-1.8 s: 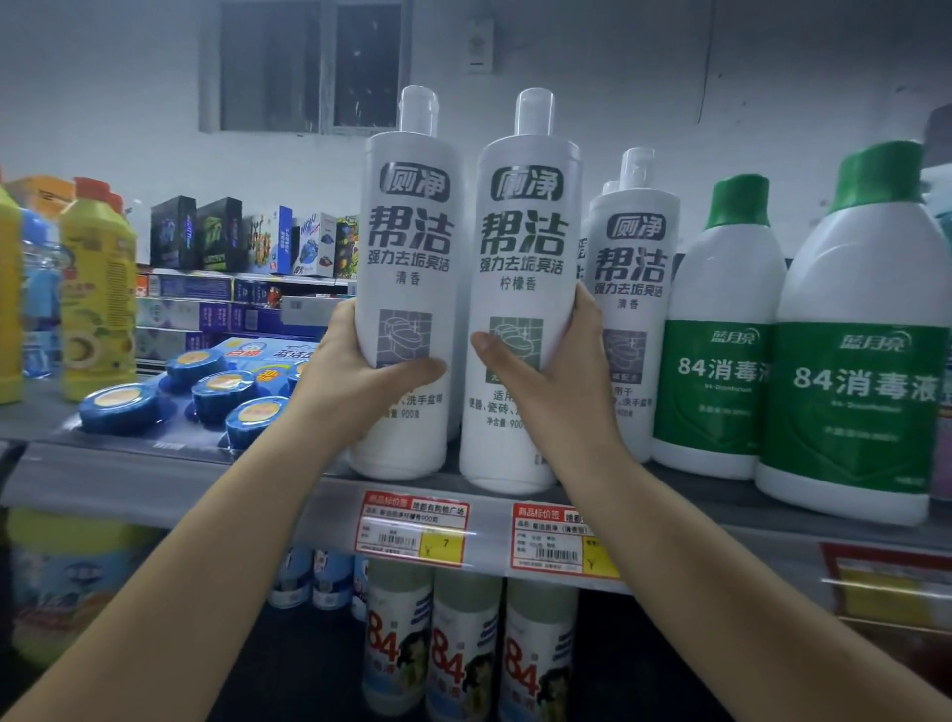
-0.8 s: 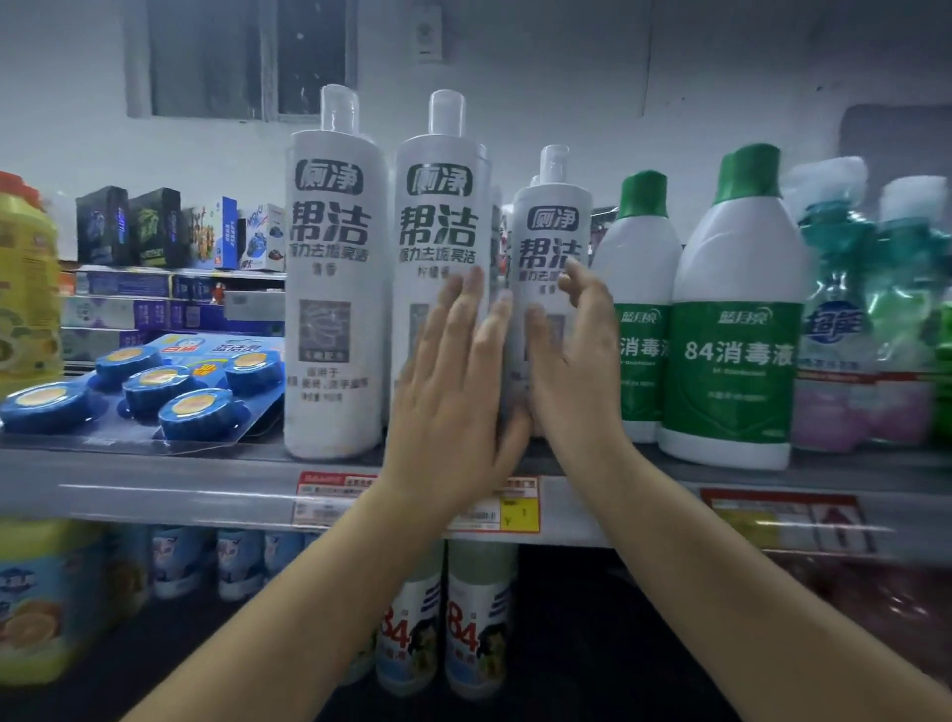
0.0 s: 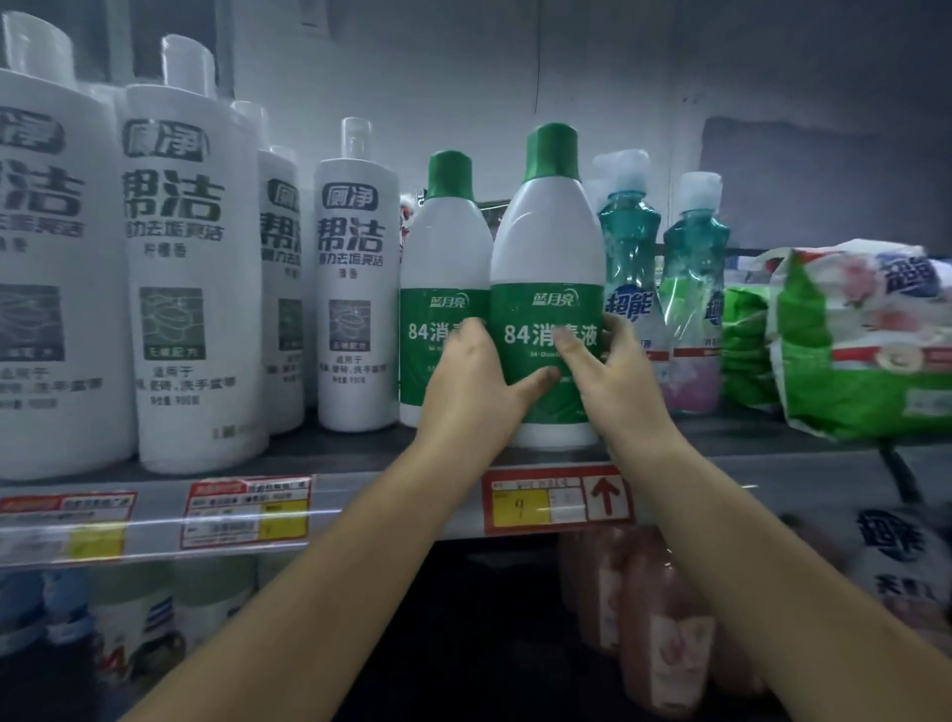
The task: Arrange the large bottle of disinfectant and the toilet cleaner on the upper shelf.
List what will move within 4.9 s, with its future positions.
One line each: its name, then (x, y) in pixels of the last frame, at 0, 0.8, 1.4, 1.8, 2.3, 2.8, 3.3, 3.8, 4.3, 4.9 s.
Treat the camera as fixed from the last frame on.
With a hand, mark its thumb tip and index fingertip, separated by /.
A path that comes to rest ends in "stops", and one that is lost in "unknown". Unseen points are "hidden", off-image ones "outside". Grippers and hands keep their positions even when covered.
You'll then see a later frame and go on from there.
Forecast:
large white and green disinfectant bottle: (549, 293) (584, 293) stops
left hand: (557, 360)/(499, 329) (603, 367)/(549, 342) (598, 367)/(541, 337) (529, 333)/(517, 331) (446, 351)/(427, 253) (448, 404)/(437, 275) (445, 385)/(468, 293) (462, 381)/(466, 289) (526, 324)/(507, 296) (522, 344)/(504, 325)
right hand: (550, 322)/(570, 312) (595, 310)/(597, 311) (583, 314)/(589, 319) (576, 315)/(588, 313) (457, 248)/(487, 162) (409, 233)/(495, 167) (404, 241)/(485, 171) (424, 205)/(476, 135) (648, 233)/(640, 226) (610, 323)/(602, 319)

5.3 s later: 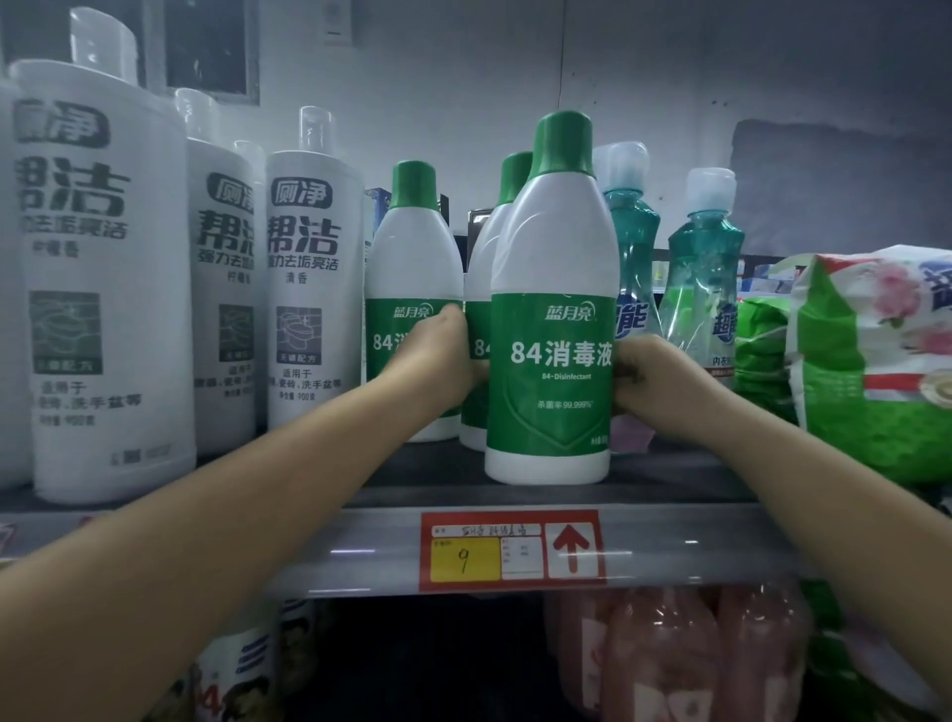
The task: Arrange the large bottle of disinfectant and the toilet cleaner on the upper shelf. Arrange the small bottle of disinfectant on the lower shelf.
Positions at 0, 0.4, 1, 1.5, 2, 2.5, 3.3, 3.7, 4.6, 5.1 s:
white toilet cleaner bottle with green label: (107, 275) (107, 275) (107, 275) (107, 275) (107, 275) (107, 275) (107, 275) (117, 265) (159, 302) (159, 302)
large white and green disinfectant bottle: (553, 304) (553, 304) (553, 304) (553, 304) (553, 300) (529, 301) (540, 301) stops
small translucent 84 disinfectant bottle: hidden hidden hidden hidden hidden hidden (17, 683) (17, 683) (17, 683) (56, 641)
small translucent 84 disinfectant bottle: hidden hidden hidden hidden hidden hidden (127, 672) (127, 672) (127, 672) (158, 634)
small translucent 84 disinfectant bottle: hidden hidden hidden hidden hidden hidden (222, 663) (222, 663) (222, 663) (258, 624)
left hand: (495, 359)/(474, 334) (489, 360)/(468, 339) (482, 405)/(471, 411) (473, 381)/(470, 407) (555, 437)/(512, 420) (530, 423)/(492, 394) (159, 354)/(100, 276) (94, 417)/(119, 353) outside/(40, 696) outside/(106, 705)
right hand: (600, 388)/(572, 389) (586, 410)/(560, 409) (583, 421)/(563, 426) (585, 411)/(560, 415) (562, 447)/(536, 409) (543, 435)/(538, 396) (236, 355)/(269, 315) (139, 414)/(166, 318) outside outside/(282, 660)

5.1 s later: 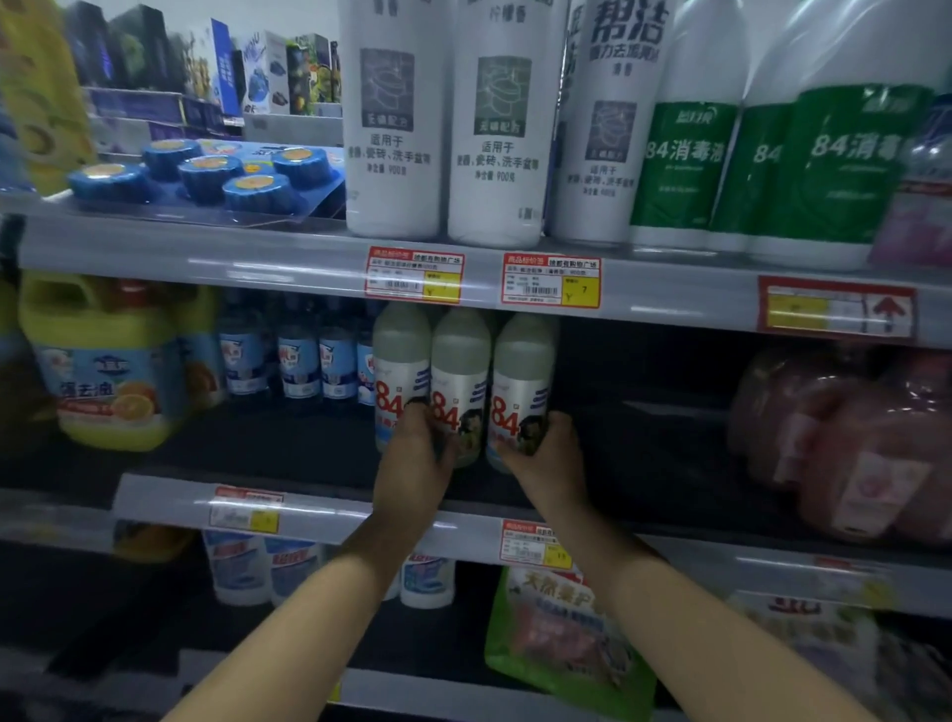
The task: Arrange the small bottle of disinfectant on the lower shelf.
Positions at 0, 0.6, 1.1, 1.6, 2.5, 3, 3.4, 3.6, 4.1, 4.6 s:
left hand: (453, 435)/(440, 418) (453, 437)/(434, 417) (451, 435)/(436, 423) (453, 437)/(434, 426) (456, 437)/(438, 421) (455, 445)/(434, 417) (433, 432)/(376, 397) (431, 433)/(374, 395) (430, 438)/(373, 392) (427, 440)/(385, 391)
right hand: (487, 443)/(534, 418) (497, 446)/(531, 414) (505, 447)/(536, 417) (502, 445)/(545, 419) (499, 443)/(547, 409) (498, 444)/(553, 402) stops

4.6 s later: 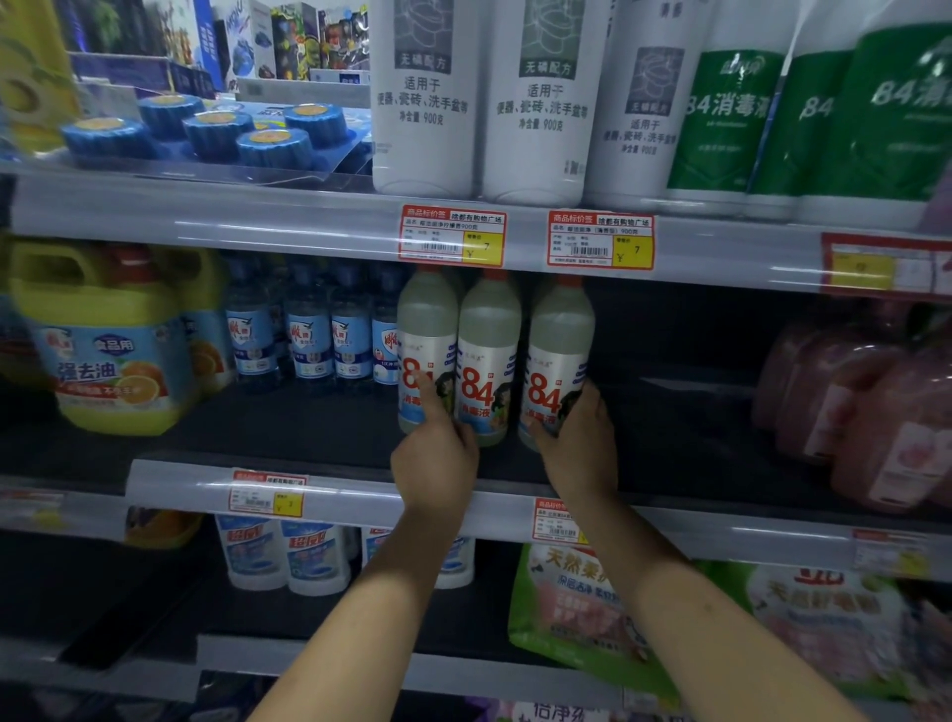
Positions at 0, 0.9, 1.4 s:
left hand: (451, 416)/(407, 366) (477, 423)/(464, 360) (478, 423)/(465, 363)
right hand: (524, 420)/(578, 375) (518, 424)/(570, 390) (515, 424)/(571, 393)

